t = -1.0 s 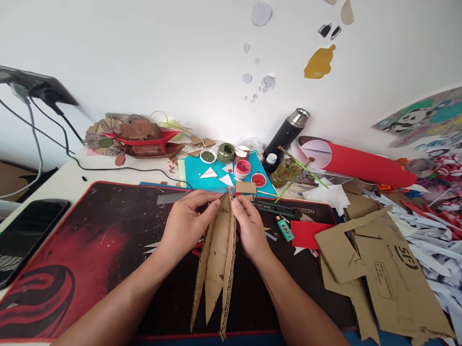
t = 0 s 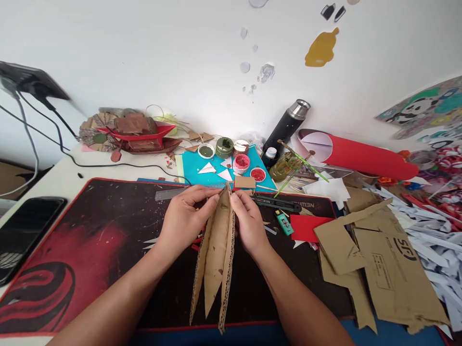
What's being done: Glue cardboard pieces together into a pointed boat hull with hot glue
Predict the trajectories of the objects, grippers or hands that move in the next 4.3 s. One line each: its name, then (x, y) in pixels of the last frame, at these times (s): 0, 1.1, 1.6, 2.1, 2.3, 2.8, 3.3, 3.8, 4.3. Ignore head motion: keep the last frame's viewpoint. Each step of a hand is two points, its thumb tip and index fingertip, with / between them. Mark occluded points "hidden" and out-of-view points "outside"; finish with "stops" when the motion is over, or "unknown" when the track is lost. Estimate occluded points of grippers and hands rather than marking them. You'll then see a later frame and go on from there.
brown cardboard boat hull: (215, 254) (216, 254) (218, 254) (225, 256) (224, 257) (224, 258) (245, 267) (227, 266) (225, 261)
left hand: (219, 195)/(224, 193) (220, 195)/(224, 194) (221, 195)/(224, 192) (223, 196)/(226, 192) (221, 195)/(226, 196) (222, 193)/(218, 200) (227, 197)/(225, 196) (223, 197)/(220, 193) (212, 183)/(215, 178)
right hand: (230, 192)/(230, 208) (231, 192)/(230, 207) (232, 192)/(229, 206) (233, 191)/(224, 200) (232, 192)/(224, 200) (230, 194)/(221, 205) (216, 204)/(213, 225) (217, 203)/(214, 220) (212, 206)/(216, 223)

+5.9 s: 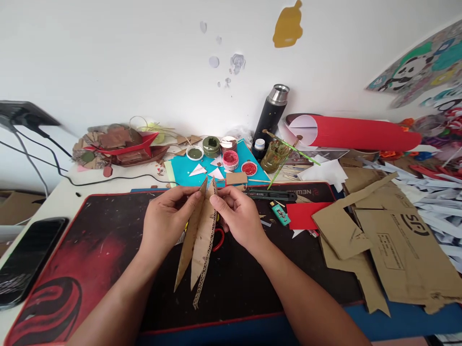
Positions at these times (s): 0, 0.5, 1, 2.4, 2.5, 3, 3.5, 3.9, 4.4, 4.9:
brown cardboard boat hull: (201, 236) (201, 239) (197, 243) (199, 246) (199, 246) (198, 248) stops
left hand: (201, 193)/(203, 192) (203, 194)/(206, 192) (203, 192)/(205, 194) (202, 195)/(212, 185) stops

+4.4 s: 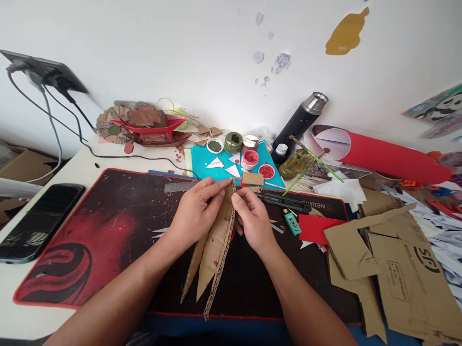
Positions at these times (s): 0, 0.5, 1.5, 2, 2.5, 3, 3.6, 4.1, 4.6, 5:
left hand: (223, 189)/(234, 179) (223, 190)/(233, 179) (224, 189)/(233, 179) (225, 189)/(235, 180) (230, 189)/(226, 182) (233, 189)/(229, 188) (231, 189)/(234, 185) (228, 189)/(236, 184) stops

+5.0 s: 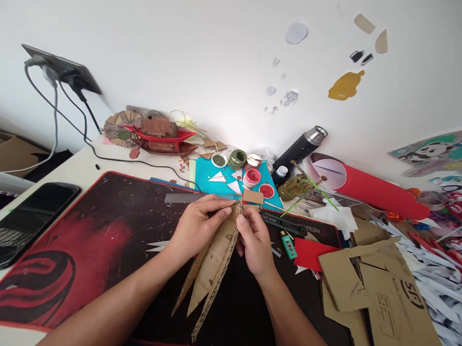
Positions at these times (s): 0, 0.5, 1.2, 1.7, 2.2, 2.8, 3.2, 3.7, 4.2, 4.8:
left hand: (231, 208)/(239, 203) (231, 208)/(228, 210) (231, 208)/(237, 206) (232, 208)/(236, 206) (230, 207)/(240, 201) (230, 208)/(242, 202) (231, 208)/(241, 202) (233, 208)/(241, 202) (233, 208)/(240, 198) (238, 210)/(227, 205)

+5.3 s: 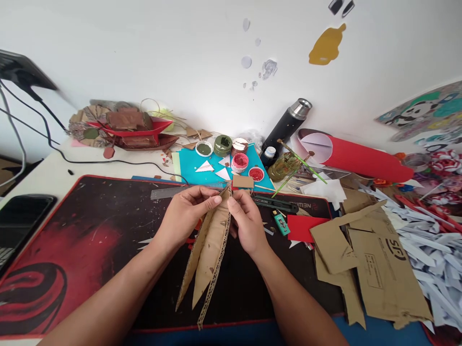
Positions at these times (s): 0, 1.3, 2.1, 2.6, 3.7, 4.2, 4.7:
brown cardboard boat hull: (209, 250) (204, 254) (207, 257) (205, 260) (242, 279) (234, 275) (216, 282)
left hand: (225, 196)/(218, 197) (223, 196)/(225, 190) (223, 192)/(224, 191) (221, 196)/(216, 192) (221, 203)/(218, 204) (215, 192)/(212, 203) (214, 197)/(210, 207)

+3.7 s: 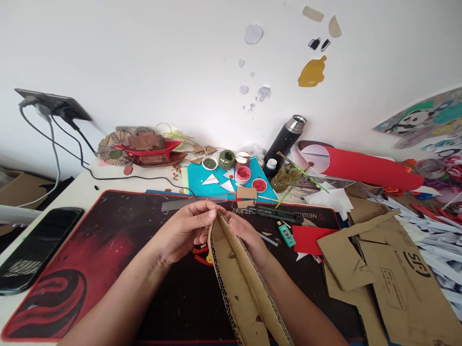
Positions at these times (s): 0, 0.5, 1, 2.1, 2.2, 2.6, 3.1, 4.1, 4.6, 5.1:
brown cardboard boat hull: (243, 284) (235, 280) (219, 288) (218, 289) (218, 289) (220, 288) (221, 279) (211, 286) (215, 283) (231, 283)
left hand: (222, 211)/(221, 214) (216, 202)/(215, 213) (216, 206)/(214, 217) (218, 206)/(216, 219) (218, 205)/(216, 219) (215, 200)/(216, 215) (206, 200)/(212, 201) (216, 205)/(205, 214) (211, 196)/(209, 202) (204, 192)/(193, 186)

